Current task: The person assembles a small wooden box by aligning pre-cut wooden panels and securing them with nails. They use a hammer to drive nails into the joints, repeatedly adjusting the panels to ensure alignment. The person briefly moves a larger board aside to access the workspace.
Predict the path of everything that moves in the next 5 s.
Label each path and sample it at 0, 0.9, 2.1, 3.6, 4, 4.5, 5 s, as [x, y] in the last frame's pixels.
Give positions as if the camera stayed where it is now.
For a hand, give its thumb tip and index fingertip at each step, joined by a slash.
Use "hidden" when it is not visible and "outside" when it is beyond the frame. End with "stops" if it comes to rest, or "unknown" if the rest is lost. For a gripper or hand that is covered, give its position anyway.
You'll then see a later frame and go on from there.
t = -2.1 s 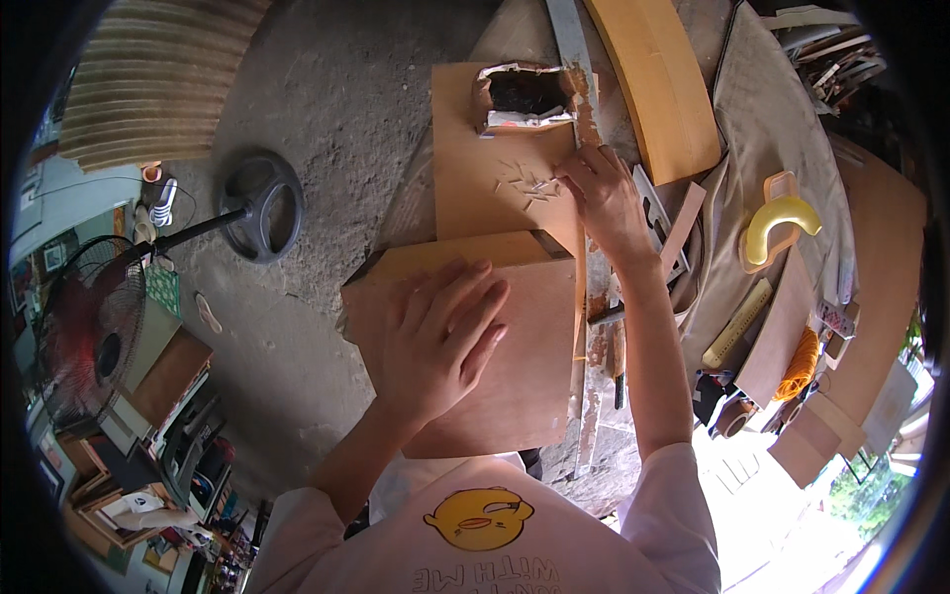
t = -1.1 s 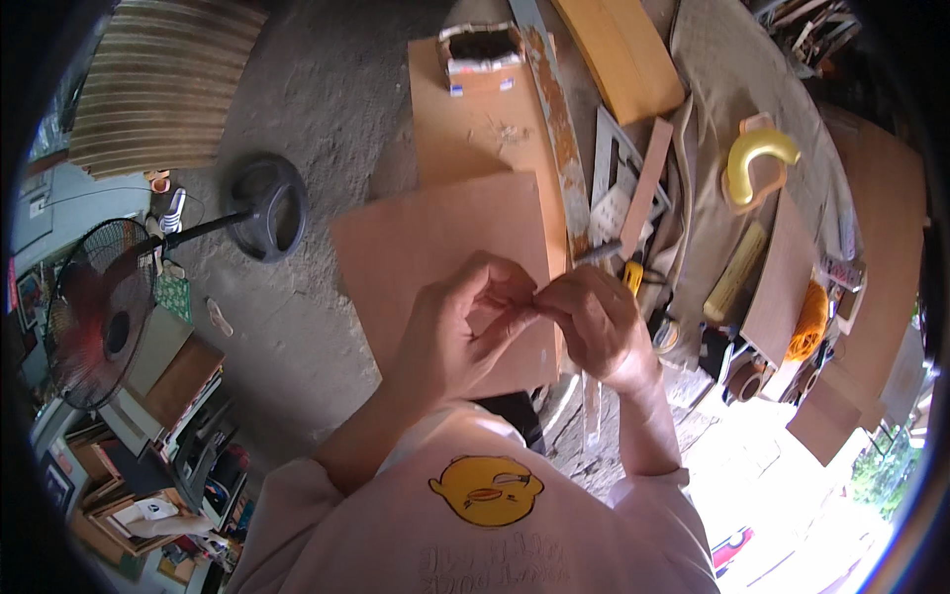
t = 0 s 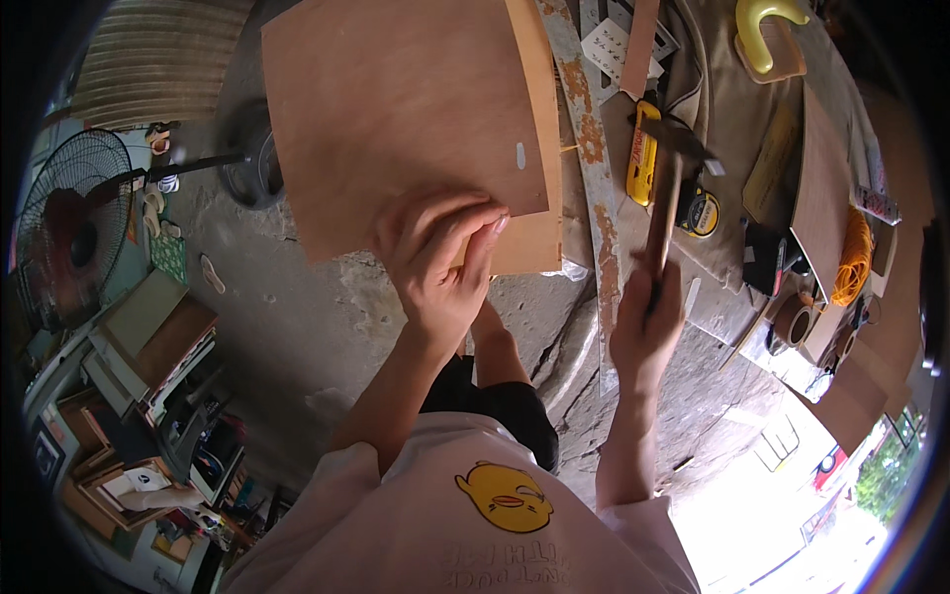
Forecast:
wooden-handled hammer: [663, 208] [466, 296] [469, 351] [590, 371] [583, 333] [625, 301] [610, 271]
small metal nail: [508, 217] hidden hidden [503, 192] [517, 194] [534, 195] [541, 198]
left hand: [496, 214]/[497, 211] [537, 141]/[536, 138] [555, 135]/[536, 123] [485, 196]/[491, 189] [506, 199]/[503, 193] [518, 204]/[515, 197] [528, 211]/[518, 198]
right hand: [639, 268]/[635, 263] [408, 320]/[383, 308] [415, 327]/[396, 312] [549, 392]/[526, 394] [562, 372]/[565, 378] [591, 351]/[597, 349] [604, 340]/[607, 350]

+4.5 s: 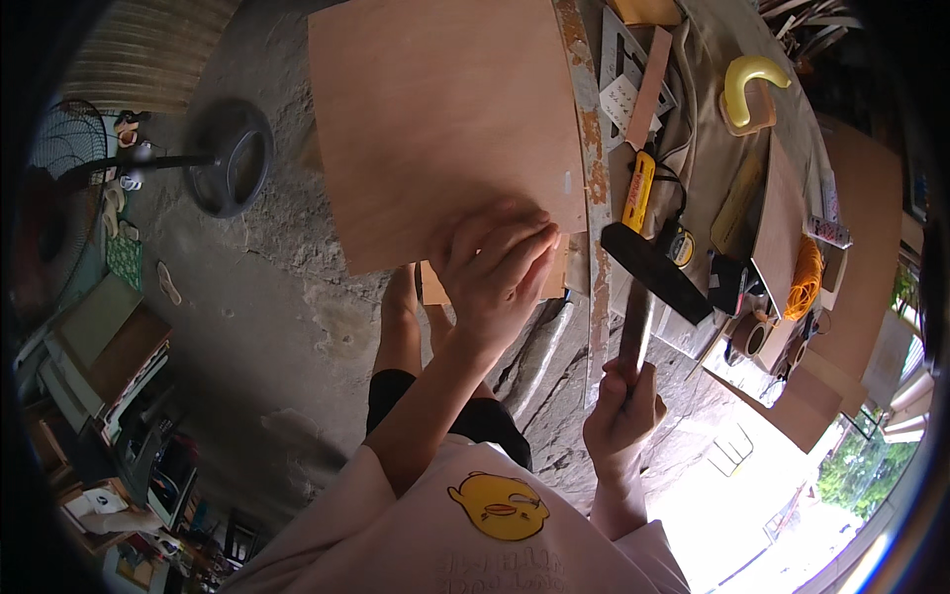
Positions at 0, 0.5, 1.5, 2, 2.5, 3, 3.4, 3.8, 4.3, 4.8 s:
wooden-handled hammer: [637, 324] [620, 300] [656, 328] [595, 307] [725, 424] [641, 243] [633, 163] [622, 146] [625, 148] [682, 217]
left hand: [548, 239]/[551, 234] [558, 246]/[555, 235] [530, 240]/[528, 249] [531, 242]/[522, 263] [530, 242]/[515, 267] [520, 267]/[516, 250] outside [488, 14]/[495, 8] [511, 13]/[498, 9] [572, 251]/[596, 226]
right hand: [606, 366]/[609, 364] [614, 357]/[612, 365] [629, 377]/[622, 379] [596, 357]/[593, 363] [648, 405]/[627, 410] [632, 284]/[626, 297] [620, 194]/[612, 202] [608, 169]/[602, 187] [611, 168]/[606, 185] [627, 256]/[598, 251]

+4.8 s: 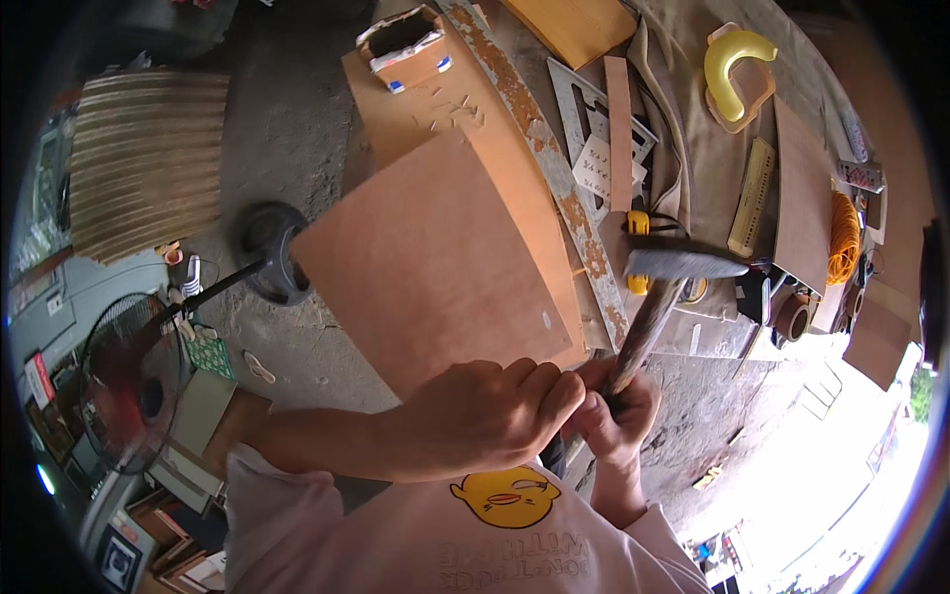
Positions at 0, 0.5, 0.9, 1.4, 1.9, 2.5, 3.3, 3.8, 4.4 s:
wooden-handled hammer: [644, 330] [624, 399] [599, 391] [600, 396] [606, 398] [605, 411] [594, 390] [661, 437] [673, 479]
small metal nail: hidden [573, 444] [550, 441] [520, 354] [524, 355] [527, 354] [532, 352] hidden hidden
left hand: [537, 404]/[549, 387] [570, 450]/[569, 442] [539, 433]/[534, 432] [513, 355]/[509, 357] [517, 358]/[513, 360] [522, 358]/[516, 362] [526, 357]/[522, 361] [510, 359]/[508, 362] [509, 364]/[516, 354]
right hand: [581, 397]/[572, 375] [586, 439]/[574, 440] [566, 432]/[555, 426] [572, 429]/[568, 422] [591, 431]/[595, 423] [596, 438]/[605, 428] [595, 428]/[605, 418] [618, 457]/[619, 447] [610, 467]/[611, 454]

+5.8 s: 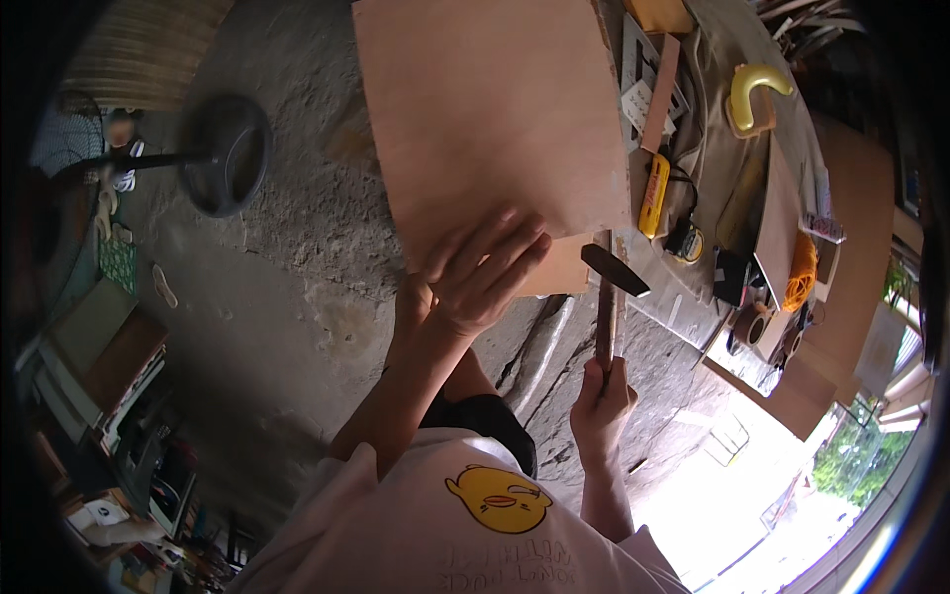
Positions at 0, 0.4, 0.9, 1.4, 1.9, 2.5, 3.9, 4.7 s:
wooden-handled hammer: [607, 319] [625, 261] [639, 245] stops
left hand: [530, 247]/[541, 240] [518, 237]/[541, 189] [505, 222]/[545, 175] [501, 220]/[532, 184] [504, 210]/[534, 172] [520, 213]/[578, 166] [527, 201]/[560, 161] [492, 22]/outside
right hand: [589, 358]/[592, 366] [614, 289]/[624, 289] [576, 236]/[608, 207] [576, 240]/[606, 209] [554, 223]/[589, 195] [544, 218]/[576, 193] [543, 220]/[576, 194] [595, 236]/[584, 197]

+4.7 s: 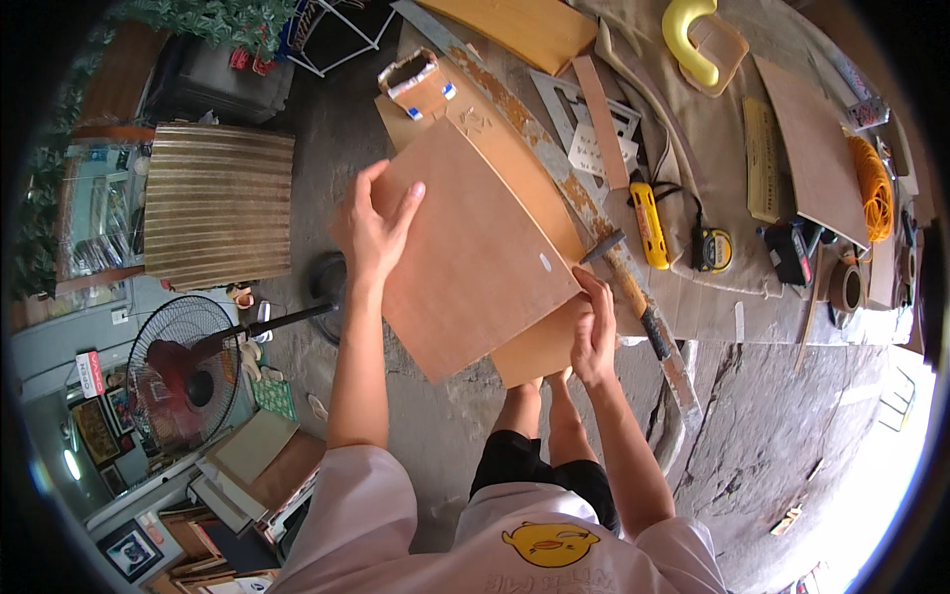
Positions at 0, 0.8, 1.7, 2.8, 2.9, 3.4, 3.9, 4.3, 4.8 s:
plywood box: [468, 249] [417, 262] [469, 456] [571, 474] [585, 360] [504, 342] [536, 478] [558, 540] [559, 547]
left hand: [420, 189]/[384, 167] [367, 293]/[411, 277] [291, 250]/[337, 169] [389, 232]/[443, 219] [405, 265]/[468, 254] [347, 323]/[416, 302] [343, 427]/[437, 407] [380, 463]/[477, 446] [387, 471]/[478, 438]
right hand: [578, 312]/[580, 272] [466, 314]/[502, 225] [571, 467]/[551, 398] [678, 454]/[647, 395] [694, 432]/[652, 376] [686, 249]/[626, 254] [706, 464]/[637, 351] [670, 518]/[660, 427] [696, 507]/[682, 429]

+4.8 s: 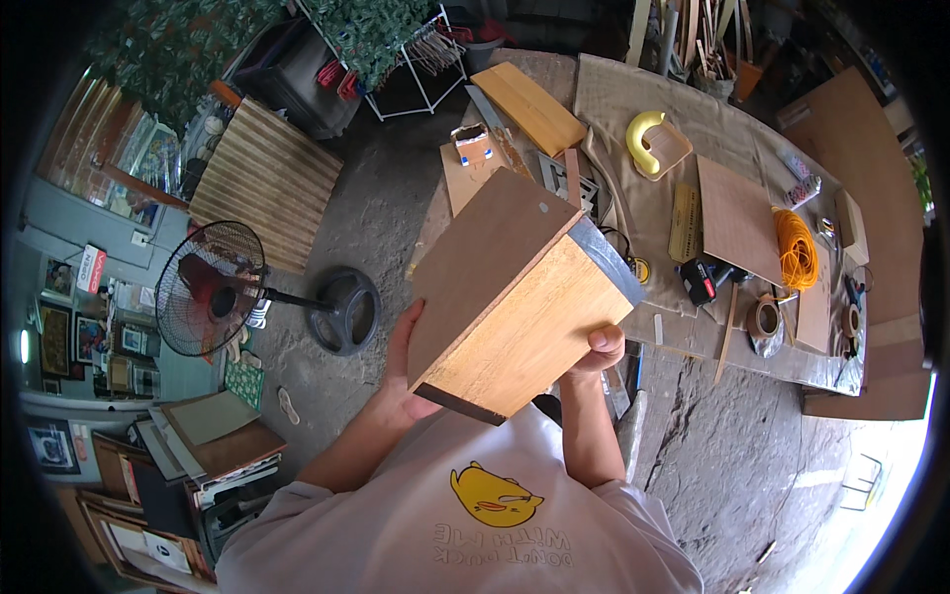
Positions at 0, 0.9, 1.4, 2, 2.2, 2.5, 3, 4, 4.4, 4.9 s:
plywood box: [517, 294] [491, 281] [454, 272] [447, 241] [451, 240] stops
left hand: [418, 301]/[473, 298] [412, 311]/[451, 302] [417, 314]/[406, 305] [427, 278]/[411, 290] [444, 286]/[422, 291] [445, 302]/[414, 290] [507, 278]/[502, 248] [497, 269]/[498, 245] stops
right hand: [600, 340]/[578, 270] [585, 297]/[558, 268] [552, 283]/[524, 272] [517, 256]/[507, 261] [525, 263]/[516, 266] [548, 320]/[543, 321] [569, 424]/[570, 429] [577, 452]/[572, 455] [583, 424]/[582, 433] outside/[761, 564]

